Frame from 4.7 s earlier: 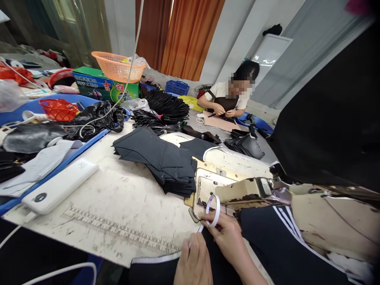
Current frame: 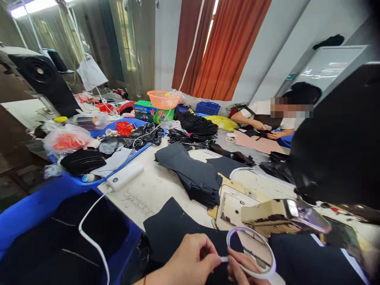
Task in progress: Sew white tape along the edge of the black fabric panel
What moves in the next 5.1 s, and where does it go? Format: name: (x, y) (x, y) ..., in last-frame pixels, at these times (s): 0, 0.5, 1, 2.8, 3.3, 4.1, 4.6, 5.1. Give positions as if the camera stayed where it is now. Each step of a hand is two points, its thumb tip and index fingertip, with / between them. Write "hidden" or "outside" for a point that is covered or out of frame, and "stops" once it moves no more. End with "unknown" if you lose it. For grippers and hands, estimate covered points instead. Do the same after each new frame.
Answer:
white tape roll: (251, 252) (225, 238) (215, 231) hidden (231, 245) (229, 240) (225, 231) (220, 235)
black fabric panel: (184, 237) (187, 246) (199, 257) (191, 250) (195, 256) (202, 257) (204, 257) (205, 262)
left hand: (216, 257)/(215, 259) (176, 262)/(182, 231) (177, 267)/(180, 254) (170, 257)/(176, 229) (172, 247)/(180, 231) (187, 251)/(195, 237) (192, 251)/(200, 237) (203, 262)/(207, 251)

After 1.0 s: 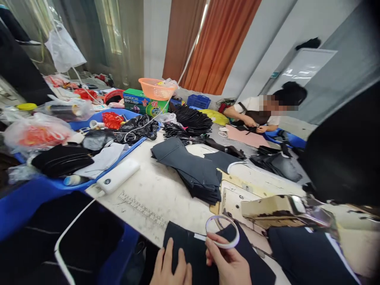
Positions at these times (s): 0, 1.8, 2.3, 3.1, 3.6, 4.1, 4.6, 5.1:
white tape roll: (222, 231) hidden (236, 243) (234, 238) (230, 230) (225, 233) (234, 225) (230, 222)
black fabric panel: (205, 257) (198, 253) (202, 258) (209, 257) (212, 258) (211, 262) (211, 266) (212, 268)
left hand: (182, 270)/(185, 257) (176, 263)/(181, 232) (176, 250)/(184, 233) (192, 253)/(200, 237) (198, 252)/(204, 237) (208, 262)/(212, 250) (204, 261)/(210, 245) (207, 265)/(210, 248)

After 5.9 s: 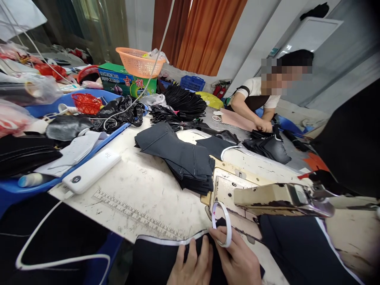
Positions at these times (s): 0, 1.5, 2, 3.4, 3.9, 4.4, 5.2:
white tape roll: (221, 224) (229, 207) (236, 205) hidden hidden (311, 233) (305, 247)
black fabric panel: (199, 261) (205, 257) (207, 256) (232, 248) (280, 278) outside (302, 262)
left hand: (209, 262)/(211, 244) (207, 247)/(207, 230) (211, 249)/(212, 234) (257, 236)/(264, 243) unknown
right hand: (219, 240)/(210, 231) (221, 220)/(217, 216) (223, 211)/(219, 209) unknown

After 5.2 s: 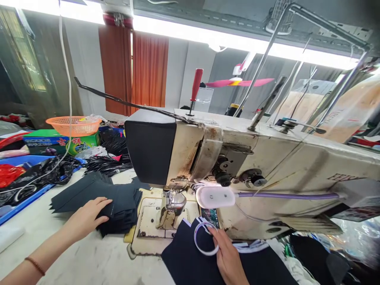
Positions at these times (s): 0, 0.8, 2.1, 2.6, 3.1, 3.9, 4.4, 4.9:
white tape roll: (206, 238) (197, 229) (154, 280) (144, 274) (137, 244) (80, 269) (75, 271) hidden
black fabric panel: (98, 195) (93, 191) outside outside outside outside (100, 283) outside
left hand: (105, 215)/(110, 201) (104, 200)/(106, 201) outside outside unknown
right hand: (217, 242)/(208, 228) (202, 225)/(192, 215) unknown

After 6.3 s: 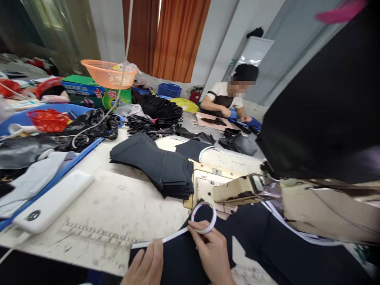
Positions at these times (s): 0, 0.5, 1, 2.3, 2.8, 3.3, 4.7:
white tape roll: (204, 218) (204, 239) (200, 239) (199, 229) (196, 228) (205, 227) (205, 223)
black fabric panel: (179, 257) (179, 262) (178, 268) (183, 264) (182, 269) (181, 274) (203, 273)
right hand: (193, 227)/(189, 224) (187, 249)/(184, 243) (182, 248)/(182, 252) (183, 235)/(182, 232) (186, 243)/(182, 239) (193, 240)/(190, 237) (202, 240)/(200, 241)

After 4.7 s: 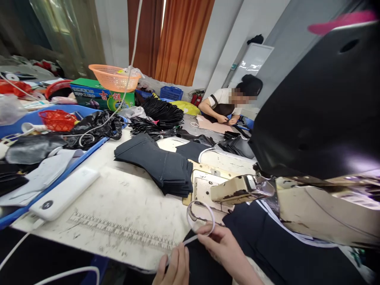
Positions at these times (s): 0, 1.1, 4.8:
white tape roll: (201, 219) (202, 213) (214, 231)
black fabric panel: (197, 264) (197, 255) (298, 259)
black fabric panel: (153, 158) (153, 158) (177, 245)
left hand: (181, 266)/(186, 249) (190, 248)/(188, 236) (159, 260)/(166, 224)
right hand: (197, 233)/(195, 235) (194, 223)/(191, 220) (205, 245)/(200, 240)

